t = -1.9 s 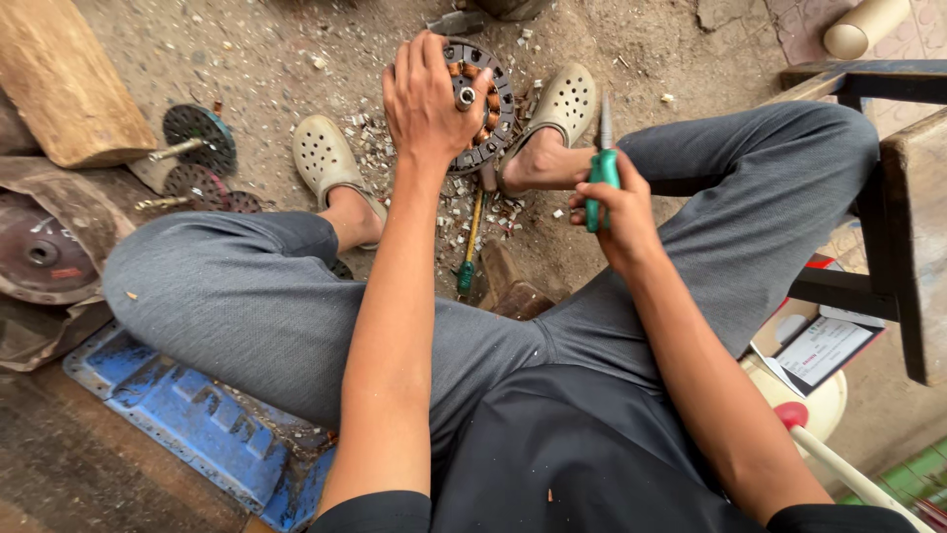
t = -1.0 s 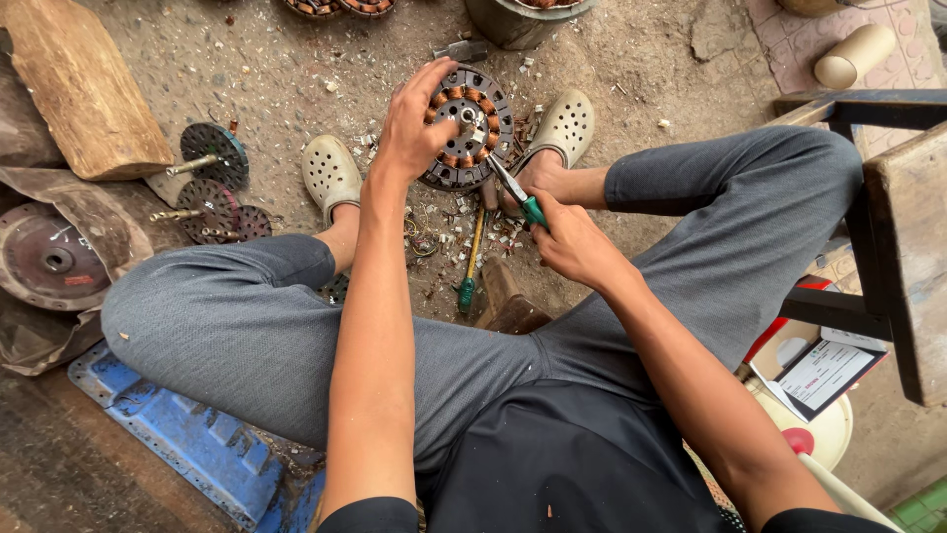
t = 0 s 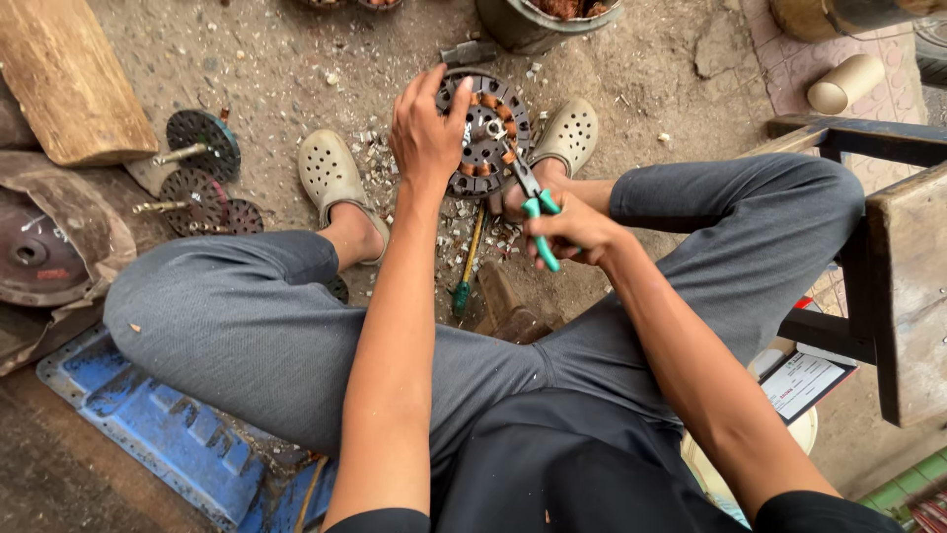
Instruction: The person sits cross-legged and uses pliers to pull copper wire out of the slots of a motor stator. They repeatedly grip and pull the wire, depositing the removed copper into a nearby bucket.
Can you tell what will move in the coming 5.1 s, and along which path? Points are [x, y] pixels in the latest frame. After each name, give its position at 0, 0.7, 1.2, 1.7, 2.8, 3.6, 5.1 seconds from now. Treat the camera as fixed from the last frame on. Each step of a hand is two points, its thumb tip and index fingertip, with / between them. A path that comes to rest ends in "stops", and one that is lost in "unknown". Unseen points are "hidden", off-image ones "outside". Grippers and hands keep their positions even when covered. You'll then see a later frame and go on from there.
green-handled pliers: [536, 201] [545, 188] [542, 208] [588, 158] [633, 38] [643, 11] [598, 147]
small copper wire coil: [509, 157] [510, 147] [514, 152] [570, 95] hidden hidden hidden
right hand: [527, 211]/[521, 220] [556, 183]/[542, 201] [553, 209]/[525, 227] [590, 195]/[575, 181] [660, 49]/[623, 15] [662, 44]/[643, 6] [600, 155]/[587, 132]

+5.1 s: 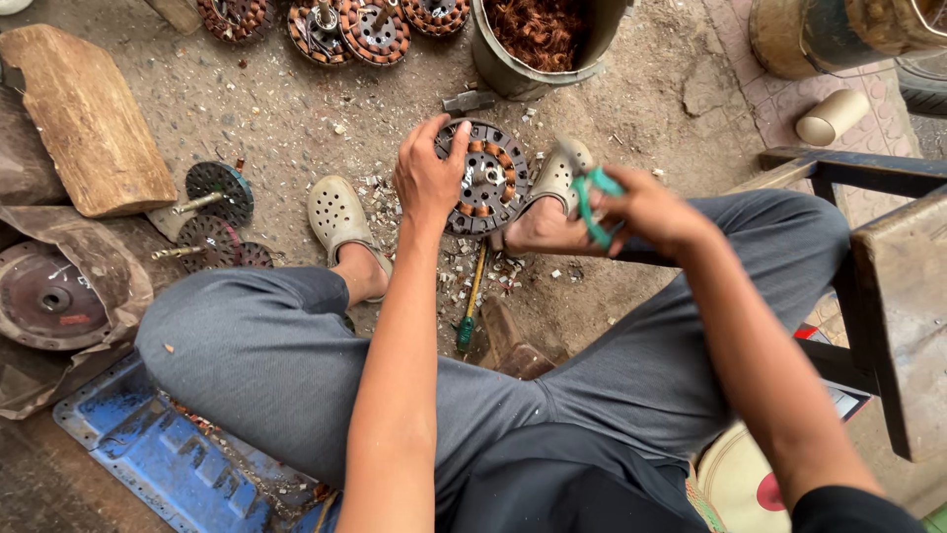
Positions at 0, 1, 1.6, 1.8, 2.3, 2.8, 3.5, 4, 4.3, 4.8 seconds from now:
green-handled pliers: [587, 188] [546, 207] [549, 222] [570, 228] [600, 99] [542, 246] [570, 238] [581, 236] [581, 235] [620, 215]
left hand: [465, 127]/[444, 118] [462, 125]/[440, 120] [464, 126]/[442, 117] [462, 127]/[442, 120] [444, 137]/[404, 137] [459, 135]/[428, 121] [482, 199]/[478, 191] [484, 198]/[477, 192] [499, 208]/[493, 204] [532, 219]/[525, 215]
right hand: [590, 196]/[577, 175] [555, 241]/[547, 202] [542, 255]/[540, 249] [557, 249]/[553, 241] [599, 133]/[608, 113] [551, 258]/[535, 224] [569, 254]/[557, 224] [576, 252]/[566, 221] [578, 254]/[568, 220] [608, 233]/[605, 197]

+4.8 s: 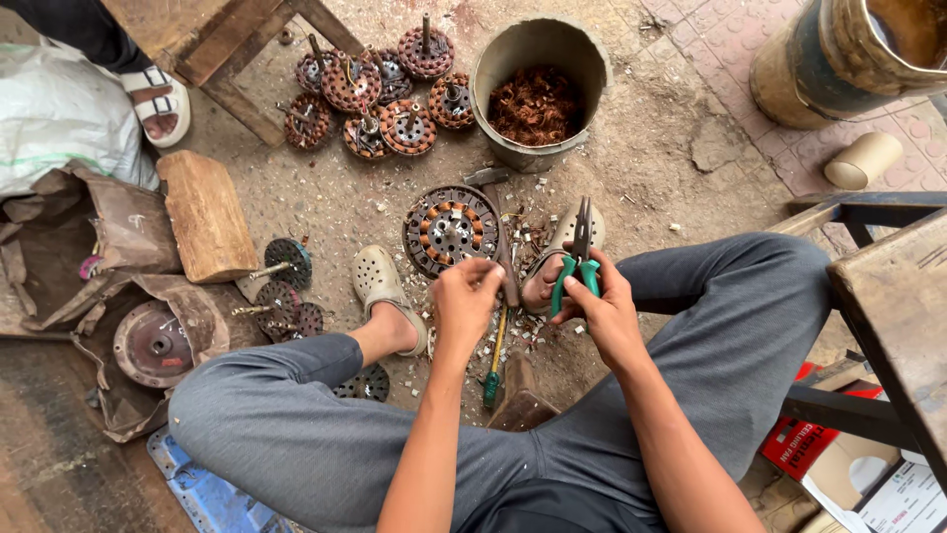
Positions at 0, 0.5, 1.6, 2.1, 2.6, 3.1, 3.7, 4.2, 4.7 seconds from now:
green-handled pliers: [579, 261] [592, 257] [504, 251] [508, 274] [508, 230] [506, 265] [518, 242] [515, 229] [506, 237]
left hand: [500, 268]/[498, 266] [498, 138]/[504, 128] [481, 267]/[404, 205] [479, 273]/[413, 199] [479, 272]/[415, 196] [478, 271]/[417, 195] [478, 272]/[419, 193] stops
right hand: [567, 277]/[565, 245] [579, 269]/[578, 242] [526, 266]/[514, 245] [503, 267]/[507, 286] [524, 247]/[521, 213] [516, 262]/[501, 284] [533, 261]/[535, 226] [528, 250]/[541, 214] [522, 243]/[532, 224]

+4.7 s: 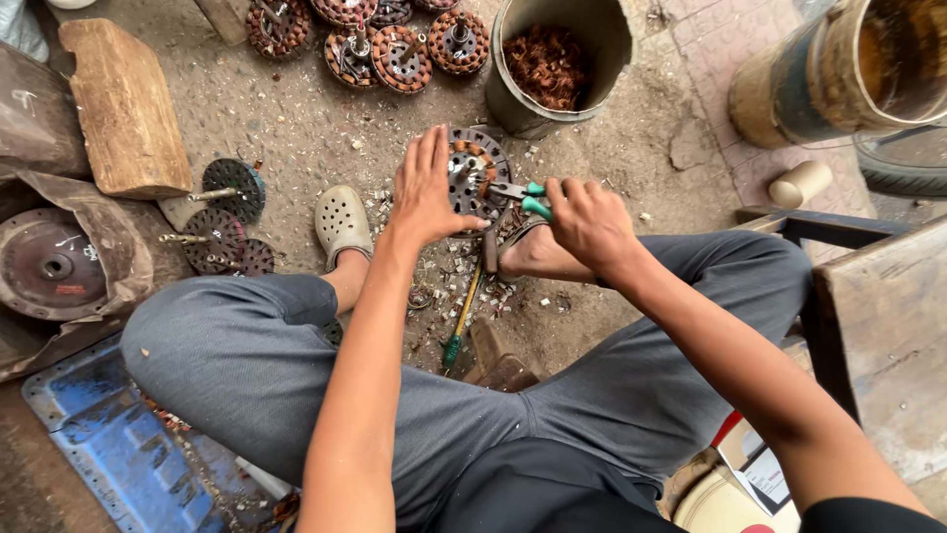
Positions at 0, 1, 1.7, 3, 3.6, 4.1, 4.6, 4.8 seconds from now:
green-handled pliers: [528, 195] [544, 223] [562, 264] [511, 257] [512, 253] [504, 289] [502, 245] [508, 241]
round motor stator with copper coils: [463, 175] [469, 167] [516, 166] [471, 183] stops
small copper wire coil: [487, 187] [521, 173] [554, 197] hidden hidden hidden hidden hidden
left hand: [482, 232]/[437, 125] [488, 226]/[442, 118] [561, 209]/[553, 188] [460, 206]/[461, 188] [464, 217]/[471, 193] [432, 197]/[436, 178] [440, 198]/[440, 180] [443, 198]/[442, 181]
right hand: [546, 205]/[558, 186] [546, 250]/[531, 240] [565, 293]/[552, 276] [528, 271]/[502, 263] [528, 267]/[509, 267] [521, 306]/[500, 299] [520, 250]/[498, 253] [519, 246]/[507, 252]

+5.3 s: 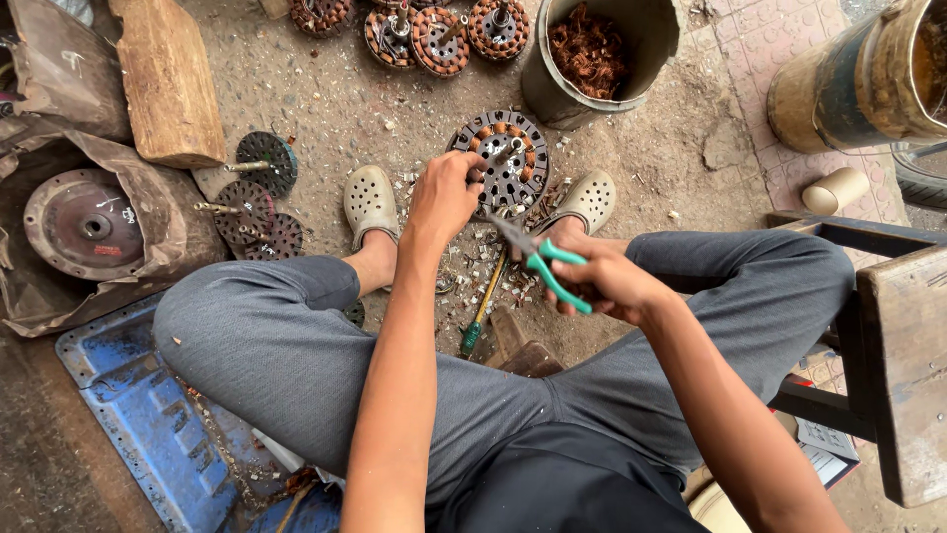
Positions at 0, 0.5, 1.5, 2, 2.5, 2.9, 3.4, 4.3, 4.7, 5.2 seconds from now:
green-handled pliers: [539, 255] [560, 281] [561, 281] [562, 279] [562, 278] [575, 264] [567, 207] [544, 231] [552, 234] [530, 232]
round motor stator with copper coils: [496, 163] [495, 163] [495, 161] [494, 160] [496, 158] [505, 165] [500, 166] [502, 166] [512, 173] [496, 175]
left hand: [479, 185]/[483, 165] [479, 174]/[487, 174] [492, 190]/[479, 175] [488, 186]/[479, 183] [488, 189]/[481, 181] [461, 201]/[460, 183] [520, 156]/[509, 138] [529, 158]/[524, 143] [511, 171]/[526, 149] [475, 138]/[450, 129]
right hand: [556, 263]/[540, 259] [567, 298]/[554, 295] [566, 298]/[556, 301] [566, 297]/[559, 304] [567, 294]/[557, 298] [577, 281]/[568, 276] [579, 228]/[573, 213] [546, 242]/[537, 255] [551, 255]/[545, 254] [535, 253]/[547, 230]

